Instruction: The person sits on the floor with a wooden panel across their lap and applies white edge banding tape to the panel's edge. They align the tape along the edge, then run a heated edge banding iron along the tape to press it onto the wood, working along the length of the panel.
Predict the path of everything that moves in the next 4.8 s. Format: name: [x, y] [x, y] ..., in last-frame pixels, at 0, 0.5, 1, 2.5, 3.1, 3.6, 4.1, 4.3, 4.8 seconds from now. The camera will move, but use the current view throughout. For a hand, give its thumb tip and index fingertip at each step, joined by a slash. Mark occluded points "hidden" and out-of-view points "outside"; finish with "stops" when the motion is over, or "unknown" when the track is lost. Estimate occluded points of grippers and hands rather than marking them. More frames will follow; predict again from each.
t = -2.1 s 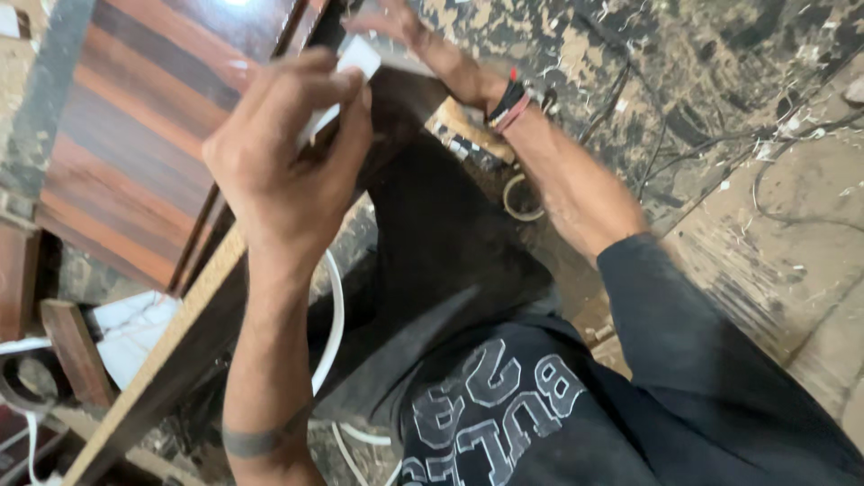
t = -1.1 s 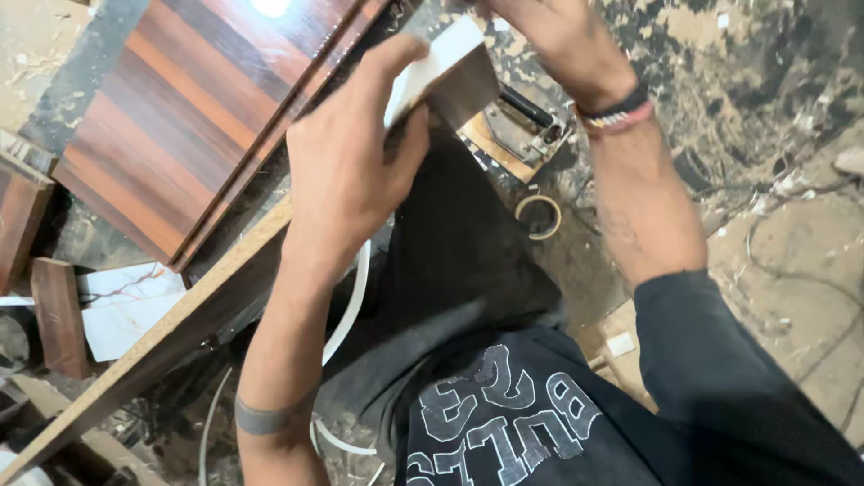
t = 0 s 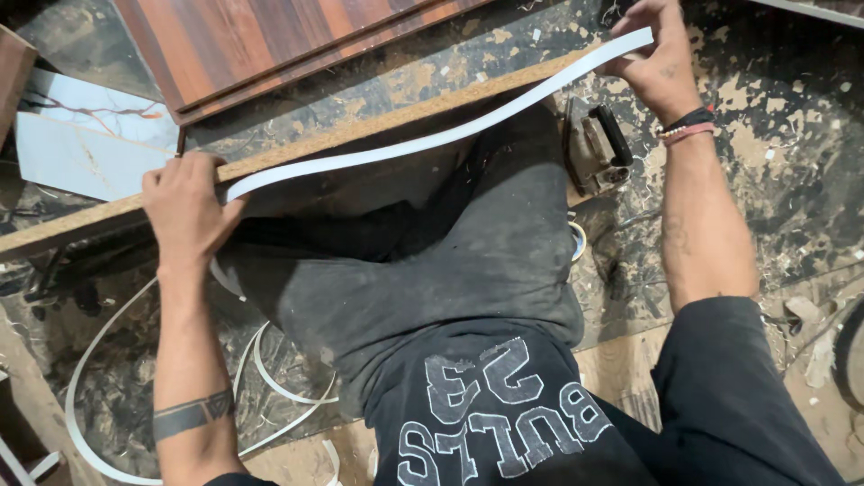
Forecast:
long particleboard panel: [290, 153] [306, 190] [358, 152] [386, 157] [381, 161] [357, 166] [343, 186] [312, 182] [294, 192]
white edge banding tape: [304, 169] [313, 163] [368, 197] [404, 193] [395, 199] [379, 212] [388, 117] [318, 149] [268, 177]
left hand: [245, 193]/[218, 172] [276, 190]/[255, 167] [515, 101]/[524, 51] [572, 84]/[580, 51] [573, 85]/[583, 62] [553, 77]/[562, 49] [389, 130]/[381, 114] [299, 163]/[291, 145] [243, 196]/[240, 177]
right hand: [597, 66]/[628, 19] [547, 63]/[539, 49] [608, 90]/[633, 62] [649, 185]/[650, 186] [643, 180]/[646, 183] [675, 138]/[679, 148] [485, 101]/[484, 72] [456, 111]/[453, 88] [448, 118]/[443, 94]

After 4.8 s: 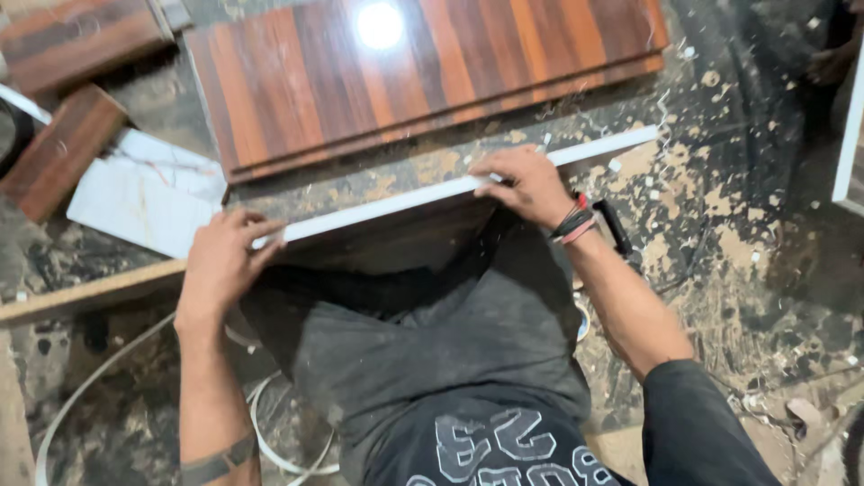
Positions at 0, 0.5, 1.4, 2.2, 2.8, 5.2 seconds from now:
long particleboard panel: [331, 243] [344, 239] [333, 238] [362, 229] [381, 222] [380, 226]
white edge banding tape: [311, 227] [317, 227] [307, 226] [335, 213] [356, 210] [328, 220]
left hand: [283, 242]/[283, 225] [465, 197]/[460, 176] [450, 198]/[445, 182] [482, 192]/[476, 178] [529, 170]/[530, 165] [493, 181]/[483, 179]
right hand: [477, 193]/[475, 173] [475, 193]/[477, 174] [475, 192]/[483, 173] [632, 165]/[636, 157] [596, 201]/[605, 204] unknown

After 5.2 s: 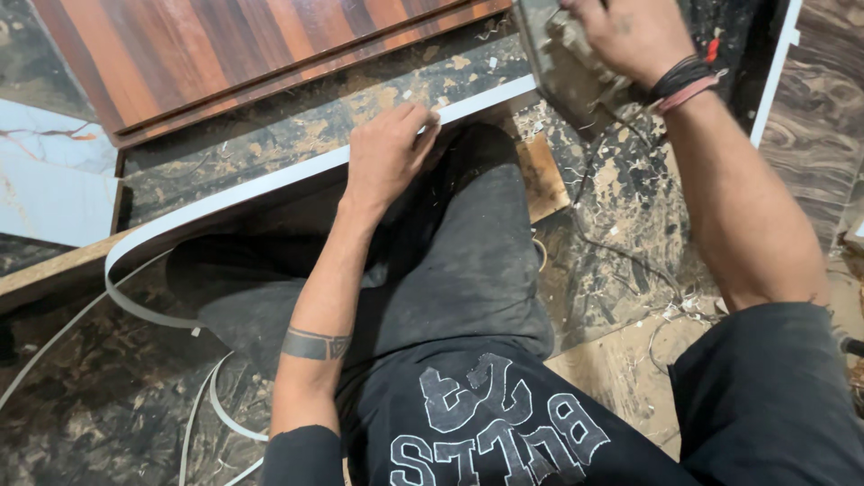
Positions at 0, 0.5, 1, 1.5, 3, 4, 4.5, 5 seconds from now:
long particleboard panel: [311, 192] [224, 223] [310, 195] [338, 177] [325, 180] [282, 191] [217, 229] [286, 194]
white edge banding tape: [243, 192] [191, 208] [207, 198] [212, 198] [189, 205] [145, 216] [196, 223] [151, 224]
metal iron with black handle: hidden [383, 131] [554, 63] [544, 66] hidden [397, 109] [521, 85] [503, 91]
left hand: [436, 126]/[424, 125] [340, 163]/[331, 158] [335, 160]/[327, 158] [339, 160]/[328, 157] [313, 167]/[301, 164] [273, 179]/[257, 163] [387, 138]/[369, 115] [271, 177]/[257, 171]

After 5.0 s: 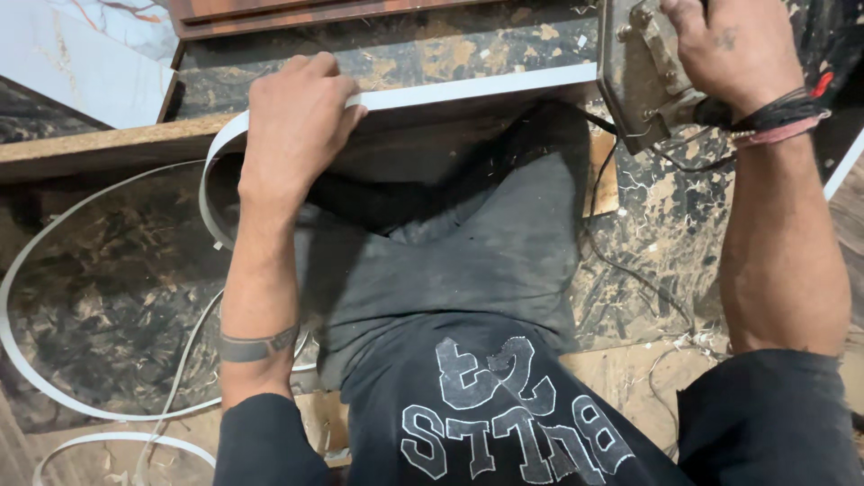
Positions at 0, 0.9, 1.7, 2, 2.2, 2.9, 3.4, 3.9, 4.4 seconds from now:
long particleboard panel: [371, 128] [326, 136] [271, 148] [373, 147] [341, 140] [305, 142] [363, 131] [373, 127] [317, 134]
white edge banding tape: [236, 126] [195, 149] [244, 155] [225, 115] [189, 133] [169, 150] [312, 111] [314, 113] [173, 151]
metal iron with black handle: [648, 70] [378, 92] [641, 65] [638, 67] [622, 69] [366, 105] [642, 61] [684, 66] [369, 104]
left hand: [363, 107]/[352, 96] [318, 117]/[303, 98] [425, 101]/[421, 68] [392, 79]/[397, 48] [323, 111]/[317, 95] [287, 120]/[275, 117] [288, 125]/[282, 110] [294, 126]/[283, 111] [299, 125]/[282, 102]
right hand: [688, 7]/[686, 4] [353, 53]/[374, 19] [662, 11]/outside [663, 9]/outside [643, 12]/outside [338, 73]/[348, 28] [673, 7]/outside [726, 4]/outside [348, 77]/[358, 16]

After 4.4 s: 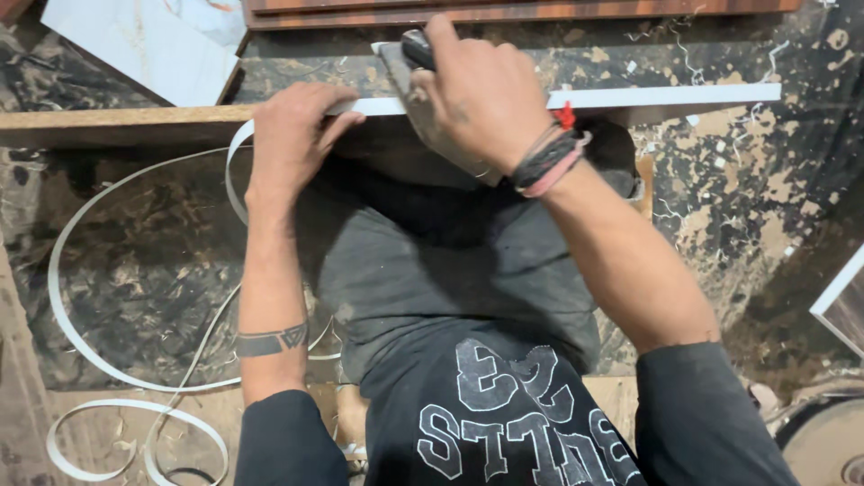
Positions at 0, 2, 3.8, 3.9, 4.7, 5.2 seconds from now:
long particleboard panel: [378, 130] [424, 129] [431, 138] [433, 137] [435, 131] [430, 123]
white edge banding tape: [246, 131] [370, 108] [387, 113] [388, 115] [390, 111] [384, 105]
metal iron with black handle: [435, 105] hidden [780, 211] [765, 218] [679, 188] [698, 166]
left hand: [361, 119]/[349, 96] [358, 121]/[344, 105] [334, 130]/[326, 114] [335, 132]/[327, 116] [331, 126]/[329, 111] [346, 115]/[336, 97]

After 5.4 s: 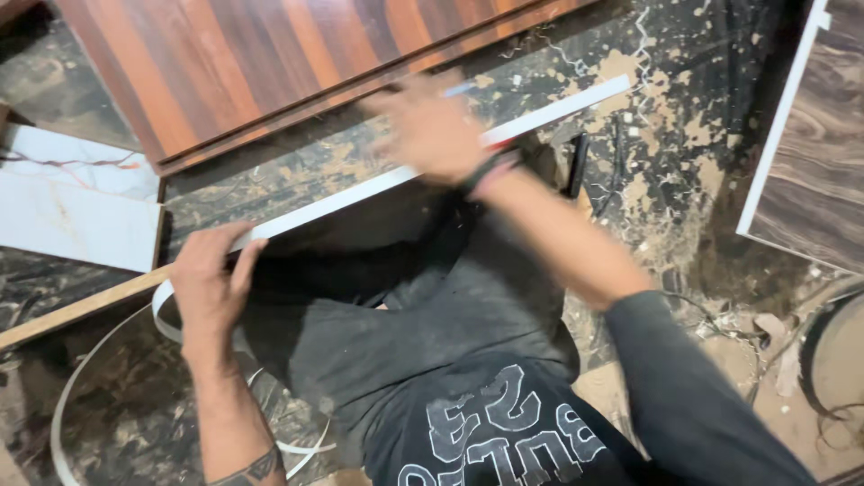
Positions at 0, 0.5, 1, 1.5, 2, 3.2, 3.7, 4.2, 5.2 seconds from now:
long particleboard panel: [317, 227] [289, 239] [286, 236] [291, 238] [323, 225] stops
white edge banding tape: [277, 225] [273, 228] [275, 226] [274, 226] [281, 221] [304, 217] [309, 213] [319, 210] [233, 247]
left hand: [260, 241]/[244, 226] [260, 243]/[246, 228] [262, 240]/[248, 224] [262, 243]/[249, 229] [499, 97]/[472, 96] [278, 160]/[272, 183] [293, 159]/[283, 180] [320, 161]/[300, 156] [334, 171]/[316, 164]
right hand: [382, 148]/[377, 103] [399, 140]/[396, 104] [348, 190]/[321, 131] [484, 131]/[478, 98] [562, 65]/[565, 72] [507, 70]/[517, 73] [370, 165]/[379, 141] [555, 47]/[549, 53] [428, 130]/[416, 92]

